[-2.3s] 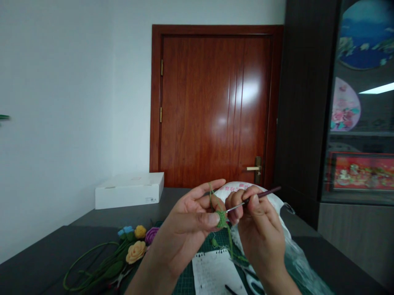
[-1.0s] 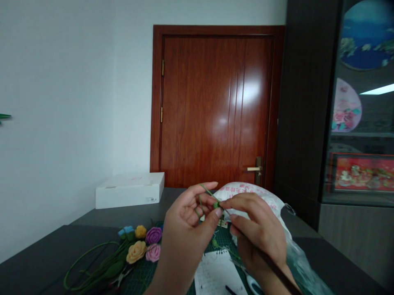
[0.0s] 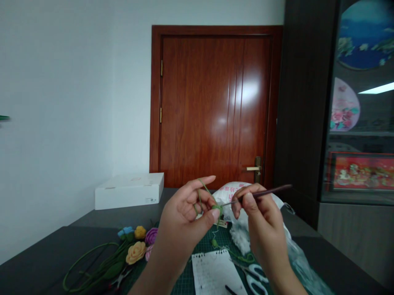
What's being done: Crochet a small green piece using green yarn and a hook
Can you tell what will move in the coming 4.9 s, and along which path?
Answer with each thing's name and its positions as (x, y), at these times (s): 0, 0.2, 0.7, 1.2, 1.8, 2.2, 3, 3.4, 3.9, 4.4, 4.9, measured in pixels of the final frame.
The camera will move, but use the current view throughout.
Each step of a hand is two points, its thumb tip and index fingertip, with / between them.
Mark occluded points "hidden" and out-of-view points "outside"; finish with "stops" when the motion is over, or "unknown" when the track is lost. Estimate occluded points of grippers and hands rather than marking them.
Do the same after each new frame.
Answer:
crochet hook with dark red handle: (256, 194) (241, 194) (263, 215) (253, 203) (282, 210) (258, 261) (260, 196) (260, 214) (261, 202) (262, 200) (290, 227)
small green crochet piece with yarn: (217, 211) (220, 213) (225, 220) (221, 216) (222, 213) (218, 210) (219, 210) (221, 210) (223, 217) (223, 213) (221, 209)
left hand: (222, 209)/(214, 179) (223, 211)/(215, 180) (227, 218)/(226, 185) (228, 217)/(222, 186) (227, 213)/(221, 189) (229, 215)/(222, 190) (223, 209)/(218, 183) (226, 208)/(219, 181) (224, 215)/(228, 188) (230, 214)/(225, 190) (226, 210)/(222, 191)
right hand: (245, 194)/(240, 204) (236, 190)/(236, 205) (246, 216)/(244, 217) (242, 201)/(238, 206) (254, 209)/(249, 210) (229, 218)/(227, 219) (246, 195)/(241, 207) (234, 206)/(239, 213) (257, 200)/(252, 206) (248, 200)/(245, 204) (245, 216)/(243, 217)

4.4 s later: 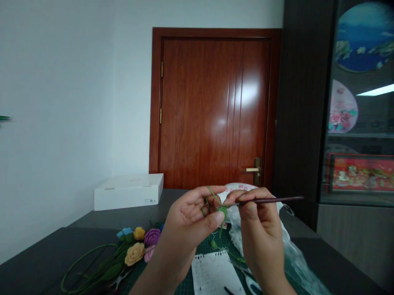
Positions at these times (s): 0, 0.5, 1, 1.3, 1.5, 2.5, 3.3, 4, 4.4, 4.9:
crochet hook with dark red handle: (260, 201) (287, 227) (252, 268) (254, 250) (239, 249) (265, 250) (251, 199) (256, 198) (262, 200) (291, 230)
left hand: (229, 215)/(224, 190) (225, 210)/(221, 192) (225, 213)/(222, 193) (232, 216)/(223, 189) (230, 210)/(220, 187) (231, 216)/(228, 186) (235, 221)/(228, 191) (229, 216)/(220, 192) stops
right hand: (247, 201)/(243, 204) (243, 216)/(241, 217) (228, 217)/(223, 216) (232, 219)/(232, 225) (232, 218)/(228, 224) (237, 219)/(235, 221) (245, 199)/(240, 202) (250, 198)/(245, 201) (256, 201)/(252, 203) (257, 226)/(254, 220)

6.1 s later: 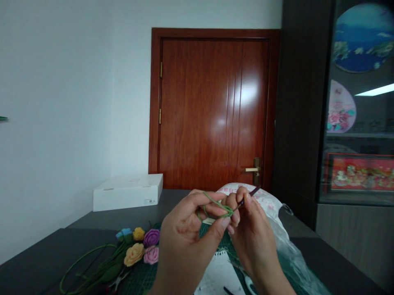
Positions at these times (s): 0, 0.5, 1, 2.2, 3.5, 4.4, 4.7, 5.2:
crochet hook with dark red handle: (244, 199) (272, 205) (287, 251) (254, 198) (249, 202) (291, 228) (248, 267) (241, 258)
small green crochet piece with yarn: (228, 212) (226, 211) (223, 212) (220, 218) (223, 222) (220, 216) (214, 212) (222, 213)
left hand: (227, 218)/(227, 203) (221, 216)/(226, 207) (220, 215)/(229, 205) (226, 220)/(218, 184) (227, 227)/(226, 193) (226, 218)/(221, 193) (222, 214)/(220, 193) (227, 215)/(218, 190)
right hand: (245, 191)/(239, 205) (263, 202)/(255, 210) (245, 233)/(245, 229) (251, 195)/(244, 208) (248, 200)/(242, 209) (256, 225)/(250, 220) (233, 225)/(222, 217) (227, 224)/(227, 224)

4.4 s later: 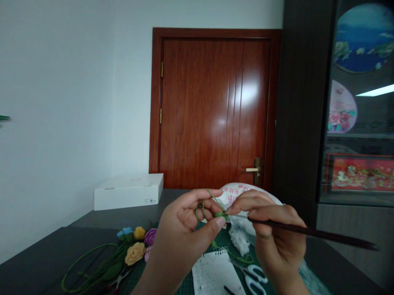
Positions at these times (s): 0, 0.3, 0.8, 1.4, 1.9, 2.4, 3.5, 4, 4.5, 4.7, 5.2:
crochet hook with dark red handle: (292, 229) (250, 267) (243, 258) (255, 195) (249, 254) (257, 204) (269, 261) (247, 251) (253, 194) (242, 200) (262, 215)
small green crochet piece with yarn: (221, 216) (215, 212) (223, 213) (218, 214) (222, 211) (223, 222) (219, 210) (222, 209) (219, 215) (225, 218) (227, 225)
left hand: (227, 218)/(222, 194) (223, 215)/(221, 193) (228, 215)/(219, 190) (224, 216)/(220, 189) (228, 213)/(219, 182) (225, 222)/(231, 191) (227, 214)/(221, 193) (228, 207)/(219, 186) (224, 215)/(218, 185) (230, 218)/(223, 186) (229, 225)/(233, 192)
right hand: (258, 225)/(251, 220) (234, 225)/(223, 217) (228, 224)/(229, 224) (246, 194)/(242, 209) (229, 218)/(231, 223) (258, 200)/(251, 210) (237, 224)/(232, 222) (228, 217)/(227, 220) (245, 192)/(241, 205) (236, 195)/(236, 208) (249, 216)/(244, 216)

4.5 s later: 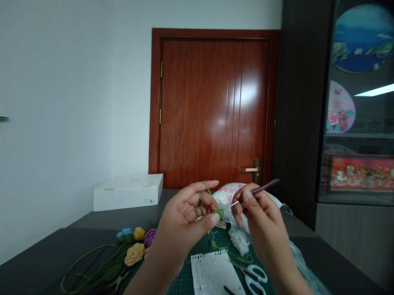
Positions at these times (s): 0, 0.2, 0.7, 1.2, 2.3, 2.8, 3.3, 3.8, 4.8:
crochet hook with dark red handle: (252, 193) (242, 199) (262, 214) (249, 202) (259, 261) (239, 255) (240, 196) (267, 243) (261, 197)
small green crochet piece with yarn: (219, 215) (225, 217) (227, 224) (222, 217) (216, 209) (222, 208) (221, 214) (229, 220) (220, 211)
left hand: (224, 215)/(218, 185) (229, 218)/(223, 185) (229, 224)/(233, 192) (228, 219)/(225, 192) (227, 213)/(221, 192) (225, 208)/(215, 184) (224, 213)/(217, 183) (233, 217)/(227, 188) (226, 210)/(219, 188)
right hand: (244, 192)/(240, 205) (236, 195)/(236, 207) (248, 216)/(244, 216) (241, 201)/(236, 206) (231, 221)/(226, 218) (231, 216)/(225, 225) (239, 189)/(236, 204) (239, 219)/(237, 223) (252, 199)/(246, 201)

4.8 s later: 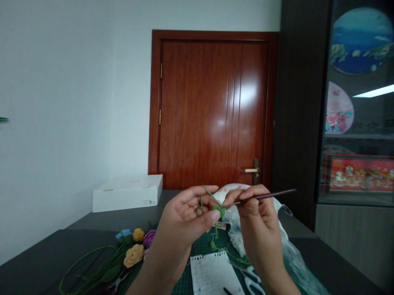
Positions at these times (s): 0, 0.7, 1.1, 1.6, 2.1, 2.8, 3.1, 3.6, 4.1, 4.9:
crochet hook with dark red handle: (259, 197) (258, 256) (245, 254) (239, 198) (259, 212) (248, 202) (253, 197) (276, 211) (254, 262) (259, 245)
small green crochet piece with yarn: (219, 211) (214, 211) (217, 207) (223, 219) (227, 224) (222, 214) (221, 211) (220, 211) (215, 209) (212, 205)
left hand: (225, 211)/(217, 189) (226, 214)/(219, 193) (220, 205)/(209, 180) (226, 221)/(219, 187) (229, 226)/(229, 189) (228, 216)/(223, 187) (226, 210)/(220, 189) (225, 210)/(219, 191) (225, 210)/(218, 192) (218, 203)/(206, 176)
right hand: (250, 199)/(244, 201) (229, 223)/(224, 225) (228, 221)/(222, 222) (235, 196)/(232, 208) (246, 213)/(240, 214) (236, 202)/(231, 206) (247, 197)/(240, 201) (252, 210)/(246, 210) (227, 219)/(222, 221) (230, 216)/(225, 216)

